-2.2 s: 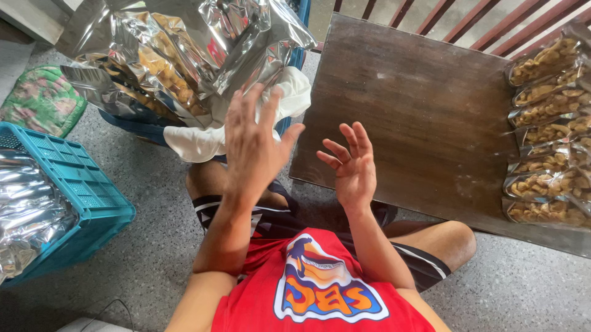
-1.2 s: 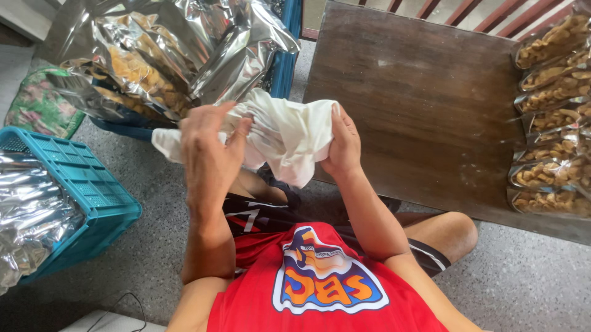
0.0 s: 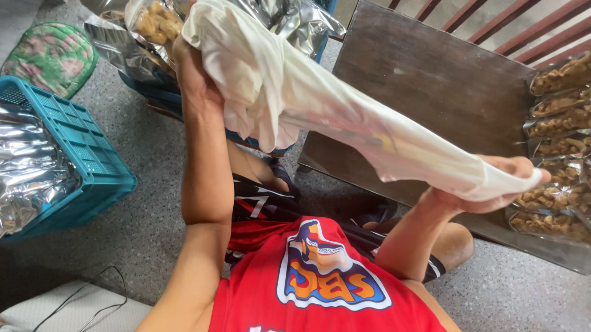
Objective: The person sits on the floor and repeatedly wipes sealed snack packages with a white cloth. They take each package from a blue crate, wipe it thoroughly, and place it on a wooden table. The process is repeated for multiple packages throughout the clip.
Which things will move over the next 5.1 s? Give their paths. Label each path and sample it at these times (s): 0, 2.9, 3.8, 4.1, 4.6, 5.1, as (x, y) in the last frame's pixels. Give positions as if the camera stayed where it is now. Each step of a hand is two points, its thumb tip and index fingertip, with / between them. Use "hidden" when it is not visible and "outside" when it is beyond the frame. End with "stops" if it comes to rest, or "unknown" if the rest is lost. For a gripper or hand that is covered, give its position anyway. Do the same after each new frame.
white cloth: (323, 106) (386, 145) (396, 141) stops
foil snack pouch: hidden hidden (379, 123) (373, 125) (383, 118) (372, 107)
left hand: (191, 13)/(213, 1) (338, 14)/(319, 26) (364, 116)/(366, 118) (357, 116)/(358, 121) (367, 132)/(371, 97) (362, 102)/(356, 95)
right hand: (534, 175)/(513, 182) (372, 169)/(398, 135) (349, 141)/(368, 120) (345, 147)/(368, 124) (350, 156)/(366, 129) (359, 156)/(365, 143)

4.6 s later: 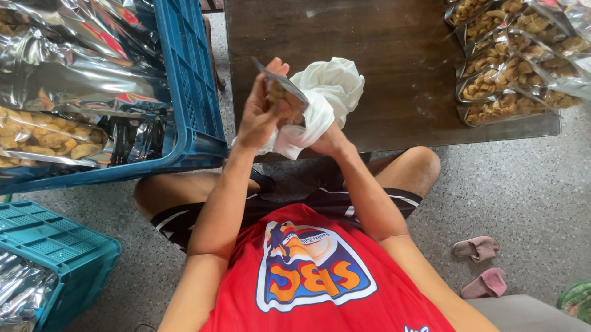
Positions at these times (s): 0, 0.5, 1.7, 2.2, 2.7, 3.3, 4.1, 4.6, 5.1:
foil snack pouch: (283, 92) (272, 80) (289, 101) (289, 100) (288, 108) (292, 104) stops
left hand: (284, 106)/(274, 63) (264, 75)/(260, 68) (299, 112)/(284, 90) (294, 108)/(292, 89) (288, 89)/(291, 82) (294, 89)/(292, 89) stops
right hand: (288, 131)/(289, 97) (300, 125)/(301, 107) (317, 110)/(324, 92) (325, 109)/(322, 103) (317, 109)/(312, 106) (321, 115)/(316, 113) (321, 115)/(316, 114) (319, 115)/(313, 110) (316, 115)/(311, 111)

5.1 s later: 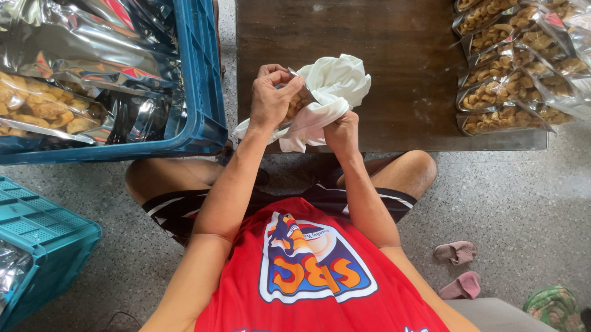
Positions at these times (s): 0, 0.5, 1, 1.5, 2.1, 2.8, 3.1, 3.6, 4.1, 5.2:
white cloth: (328, 97) (328, 96) (316, 101) (323, 102) (324, 98) (327, 94) (325, 96) (320, 94) (324, 100) (364, 100)
foil snack pouch: (296, 97) (294, 91) (292, 100) (291, 102) (297, 100) (302, 104) (299, 104) (289, 111) (299, 65) (411, 8)
left hand: (302, 80)/(298, 84) (307, 107)/(303, 84) (297, 90)/(298, 81) (284, 80)/(283, 74) (293, 82)/(288, 74) (299, 93)/(297, 94) (299, 93)/(296, 95) (303, 96)/(302, 91) (303, 32)/(297, 44) outside
right hand: (323, 112)/(318, 107) (319, 111)/(315, 102) (307, 101)/(307, 93) (320, 107)/(318, 99) (321, 107)/(321, 97) (322, 100)/(313, 90) (324, 103)/(315, 94) (318, 110)/(314, 101) (305, 101)/(303, 88) (438, 84)/(426, 77)

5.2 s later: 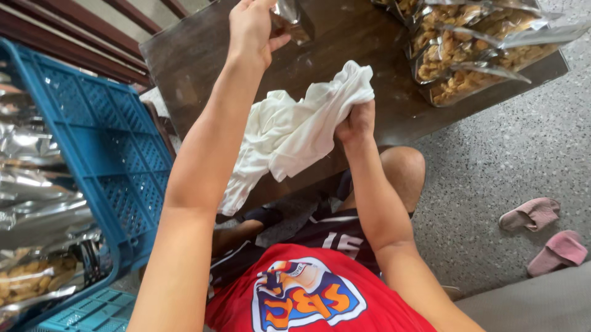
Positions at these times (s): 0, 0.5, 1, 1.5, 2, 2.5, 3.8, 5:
white cloth: (295, 129) (329, 107) (303, 118) (225, 161) (180, 193) (164, 212) (228, 187) (259, 158)
foil snack pouch: (12, 247) (12, 247) (12, 247) (12, 247) (24, 227) outside (194, 158) (244, 196)
right hand: (364, 76)/(349, 74) (372, 77)/(357, 75) (339, 97)/(316, 90) (217, 146)/(213, 139) (181, 210)/(170, 186) (181, 241)/(151, 224) (243, 190)/(228, 146) (270, 157)/(265, 144)

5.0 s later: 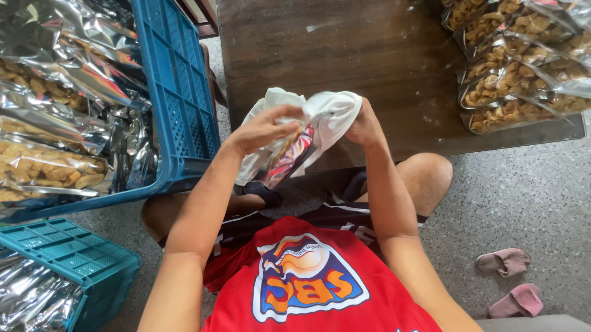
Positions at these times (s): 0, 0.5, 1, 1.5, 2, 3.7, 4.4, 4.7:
white cloth: (314, 120) (306, 128) (301, 139) (299, 138) (297, 134) (351, 120) (375, 110) (354, 113)
foil snack pouch: (288, 152) (290, 123) (290, 112) (288, 109) (291, 110) (356, 36) hidden hidden
left hand: (299, 128)/(303, 115) (293, 106)/(293, 100) (282, 89)/(281, 90) (280, 90)/(276, 82) (299, 99)/(293, 96) (353, 24)/(343, 36) unknown
right hand: (325, 122)/(324, 108) (317, 117)/(314, 107) (316, 117)/(312, 108) (319, 118)/(321, 110) (322, 114)/(322, 104) (402, 112)/(401, 103) (403, 113)/(400, 105) (397, 101)/(390, 93)

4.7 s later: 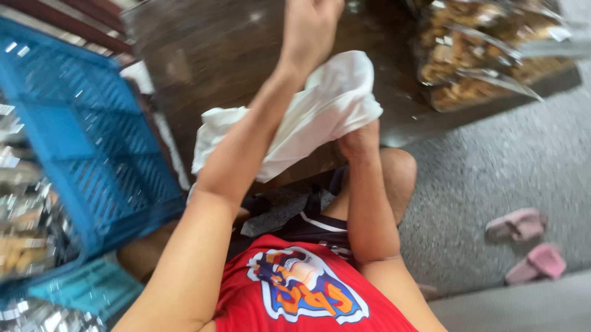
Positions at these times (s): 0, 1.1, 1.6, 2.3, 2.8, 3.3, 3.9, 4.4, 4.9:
white cloth: (309, 115) (89, 239) (67, 249) (124, 220) (221, 174) (247, 166) (251, 163) (246, 177) (217, 158)
foil snack pouch: outside outside (34, 203) (113, 123) (206, 141) (217, 145) (190, 113) (194, 117) (245, 157)
left hand: (332, 20)/(342, 9) outside unknown
right hand: (355, 97)/(349, 86) (118, 262)/(52, 230) (104, 273)/(19, 245) (93, 246)/(79, 217) (200, 184)/(191, 163) (228, 169)/(220, 138) (251, 151)/(240, 134) (243, 165)/(241, 149) (237, 160)/(234, 147)

